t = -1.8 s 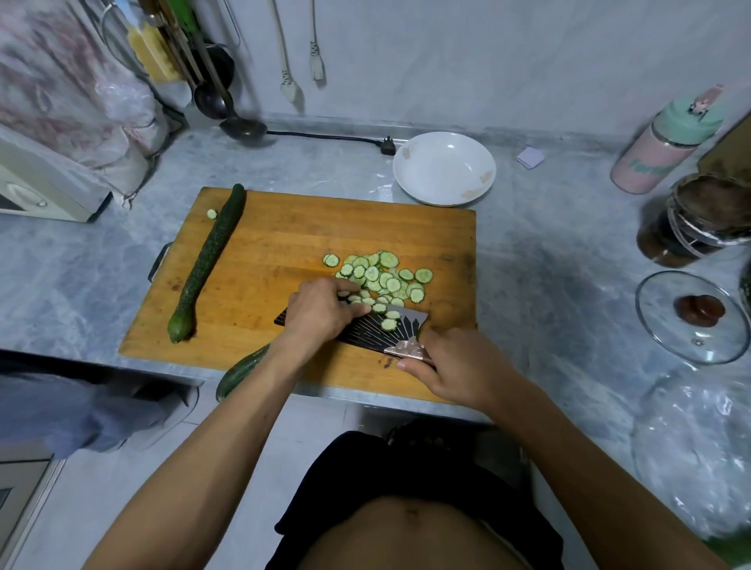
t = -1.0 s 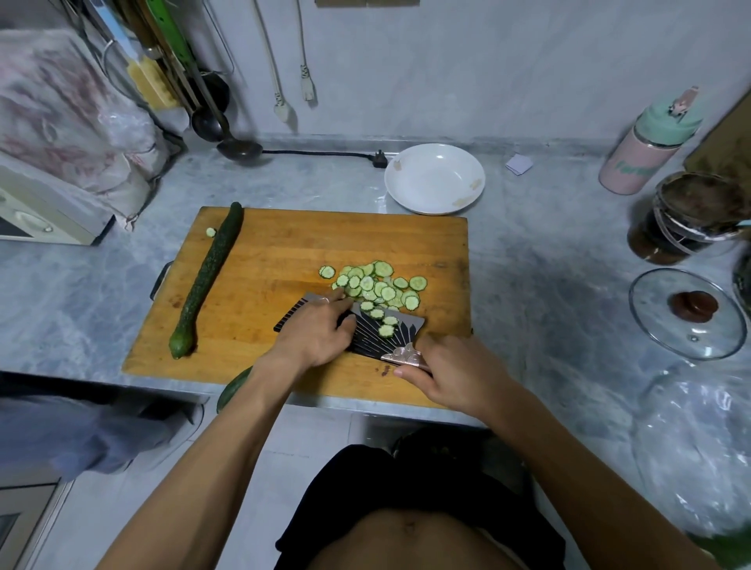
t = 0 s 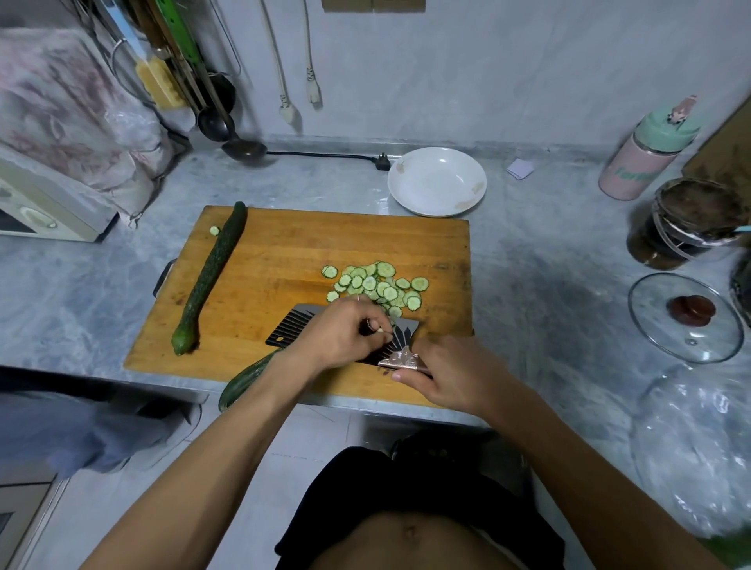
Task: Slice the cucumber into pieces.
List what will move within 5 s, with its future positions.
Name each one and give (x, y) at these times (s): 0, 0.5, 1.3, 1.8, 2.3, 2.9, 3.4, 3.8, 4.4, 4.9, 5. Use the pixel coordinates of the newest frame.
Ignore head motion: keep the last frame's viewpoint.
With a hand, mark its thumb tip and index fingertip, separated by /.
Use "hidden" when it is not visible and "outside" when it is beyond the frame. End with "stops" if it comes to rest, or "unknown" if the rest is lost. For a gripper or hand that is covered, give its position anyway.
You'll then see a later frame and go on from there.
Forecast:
kitchen cleaver: (381, 344) (372, 343) (317, 322) (312, 324) (309, 319) (306, 315) (309, 316) (302, 324) (306, 324) (303, 315) (304, 311)
partly sliced cucumber: (248, 378) (248, 378) (260, 368) stops
left hand: (388, 338)/(391, 334) (354, 295)/(363, 290) (313, 346)/(315, 332) (312, 345)/(315, 332) (313, 344)/(315, 333) (314, 344)/(315, 332) (313, 347)/(315, 334) (312, 344)/(315, 337) (309, 340)/(316, 329) (309, 343)/(314, 331) (309, 347)/(313, 332)
right hand: (391, 369)/(423, 363) (392, 371)/(420, 365) (357, 354)/(384, 390) (349, 355)/(372, 394) (345, 352)/(367, 392) (337, 340)/(357, 380) (343, 341)/(363, 386) (340, 352)/(363, 395) (343, 352)/(364, 394) (336, 342)/(355, 384) (340, 336)/(360, 379)

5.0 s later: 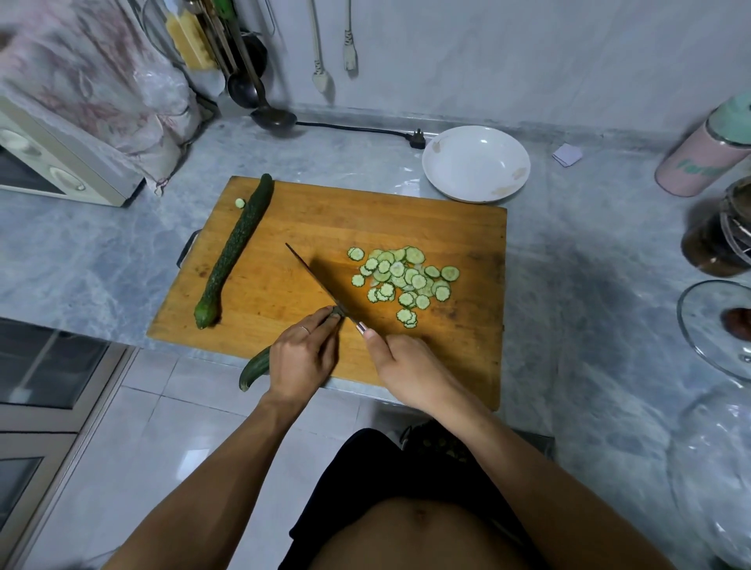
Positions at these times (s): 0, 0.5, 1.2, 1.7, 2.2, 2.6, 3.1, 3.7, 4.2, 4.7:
kitchen cleaver: (331, 295) (335, 307) (326, 300) (359, 289) (347, 308) (345, 309) (348, 306) (345, 310) (342, 303) (364, 296)
partly sliced cucumber: (279, 348) (280, 348) (280, 349) (295, 348) stops
left hand: (331, 331)/(336, 316) (332, 327)/(336, 318) (332, 328)/(335, 319) (345, 328)/(347, 315) (346, 326)/(350, 320) (344, 327)/(348, 325) (346, 327)/(349, 320) (343, 328)/(349, 320) (346, 327)/(350, 318) (339, 335)/(343, 318)
right hand: (366, 324)/(384, 370) (372, 337)/(391, 383) (359, 329)/(379, 375) (392, 319)/(415, 364) (388, 337)/(409, 383) (386, 338)/(406, 383) (388, 339)/(410, 384) (385, 339)/(408, 385) (376, 328)/(397, 372) (400, 320)/(423, 365)

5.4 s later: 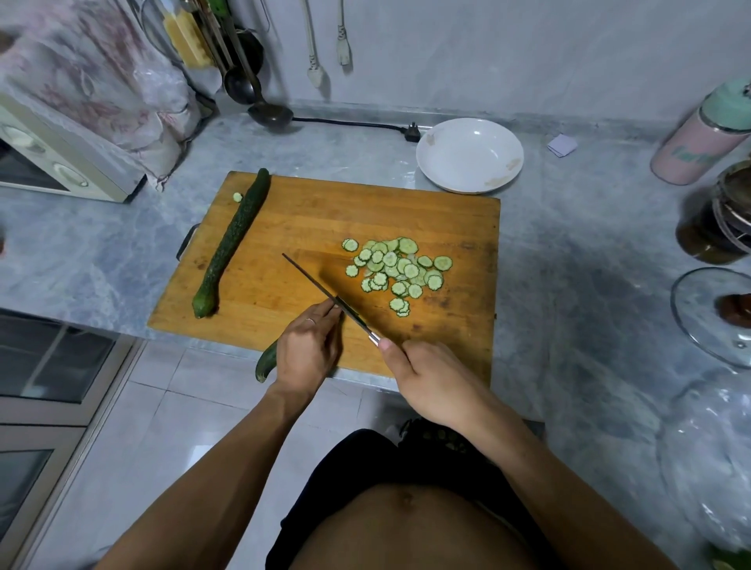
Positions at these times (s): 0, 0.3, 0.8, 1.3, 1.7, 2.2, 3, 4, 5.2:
kitchen cleaver: (339, 304) (336, 302) (337, 287) (329, 298) (328, 299) (344, 278) (332, 303) (335, 300) (351, 281)
right hand: (382, 335)/(403, 378) (377, 330)/(400, 373) (375, 310)/(394, 356) (373, 326)/(394, 367) (364, 328)/(386, 371) (379, 303)/(404, 347) (371, 334)/(396, 376) (376, 328)/(399, 372) (384, 308)/(405, 353)

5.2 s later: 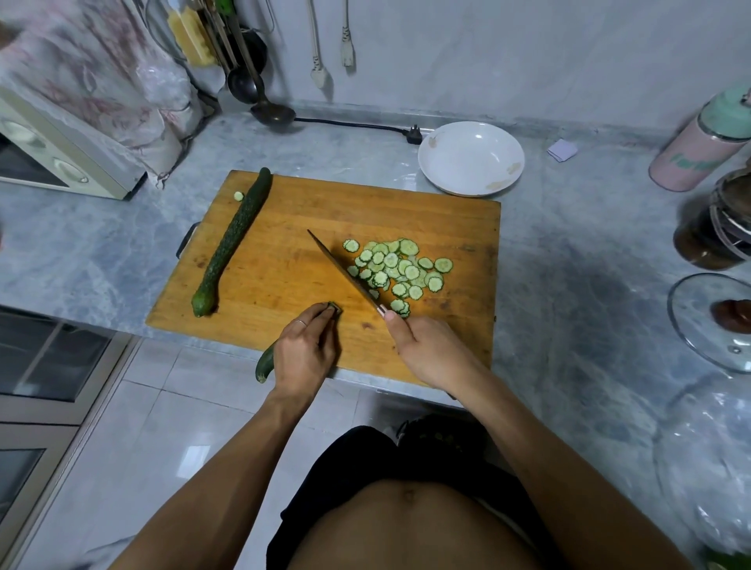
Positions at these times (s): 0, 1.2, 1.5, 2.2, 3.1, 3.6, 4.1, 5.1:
kitchen cleaver: (353, 281) (335, 296) (360, 279) (325, 312) (323, 300) (341, 293) (322, 313) (323, 306)
right hand: (386, 309)/(407, 354) (373, 318)/(390, 366) (395, 304)/(416, 351) (369, 340)/(396, 386) (356, 327)/(379, 372) (381, 318)/(406, 362) (366, 341)/(391, 382) (361, 332)/(391, 376)

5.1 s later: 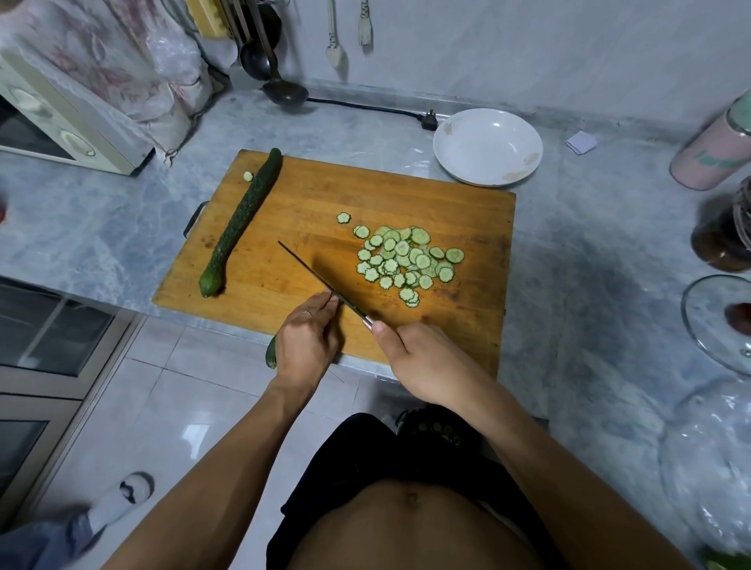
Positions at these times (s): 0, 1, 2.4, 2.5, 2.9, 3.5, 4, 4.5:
kitchen cleaver: (334, 291) (344, 291) (363, 278) (353, 287) (346, 291) (349, 274) (371, 276) (410, 286)
partly sliced cucumber: (295, 328) (309, 320) (312, 314) (312, 315) (309, 317) (311, 317) hidden hidden
left hand: (332, 318)/(337, 306) (341, 311)/(343, 301) (343, 306)/(343, 295) (343, 306)/(345, 296) (336, 315)/(346, 305) (341, 310)/(344, 296) (342, 280)/(345, 273) (404, 282)/(402, 273)
right hand: (372, 320)/(401, 365) (388, 321)/(412, 364) (403, 304)/(424, 350) (396, 317)/(414, 359) (388, 329)/(409, 371) (387, 302)/(404, 348) (408, 320)/(436, 335) (423, 317)/(446, 313)

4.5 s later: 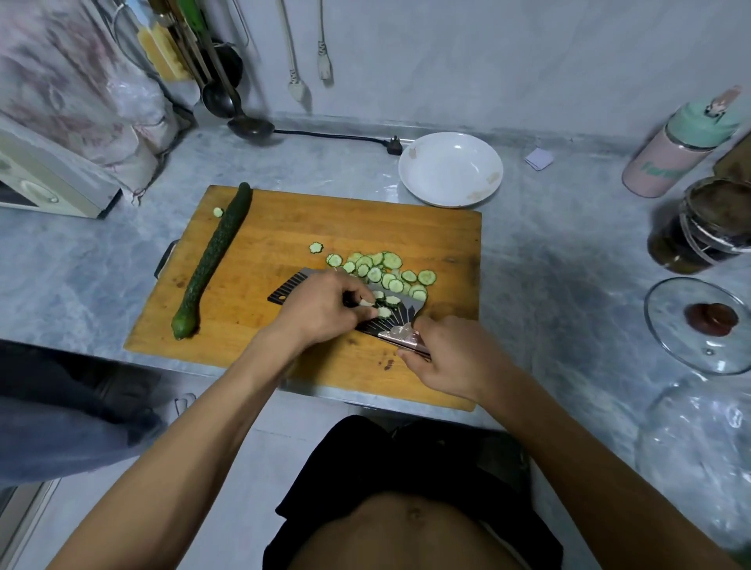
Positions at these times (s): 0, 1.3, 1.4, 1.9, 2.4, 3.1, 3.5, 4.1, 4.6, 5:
kitchen cleaver: (381, 315) (371, 320) (372, 319) (371, 299) (328, 307) (311, 321) (305, 320) (305, 313) (325, 308) (314, 317)
left hand: (376, 311)/(374, 302) (375, 291)/(376, 281) (364, 282)/(372, 276) (305, 279)/(329, 264) (321, 335)/(321, 324) (316, 340)/(319, 332) (314, 348)/(319, 336) (316, 341)/(321, 331) (316, 341)/(323, 322) (314, 346)/(324, 332)
right hand: (397, 346)/(419, 339) (395, 351)/(415, 337) (396, 351)/(416, 337) (396, 338)/(429, 356) (370, 342)/(402, 376) (351, 350)/(375, 388) (346, 349)/(370, 387) (342, 341)/(362, 375) (367, 337)/(390, 373) (355, 348)/(380, 383)

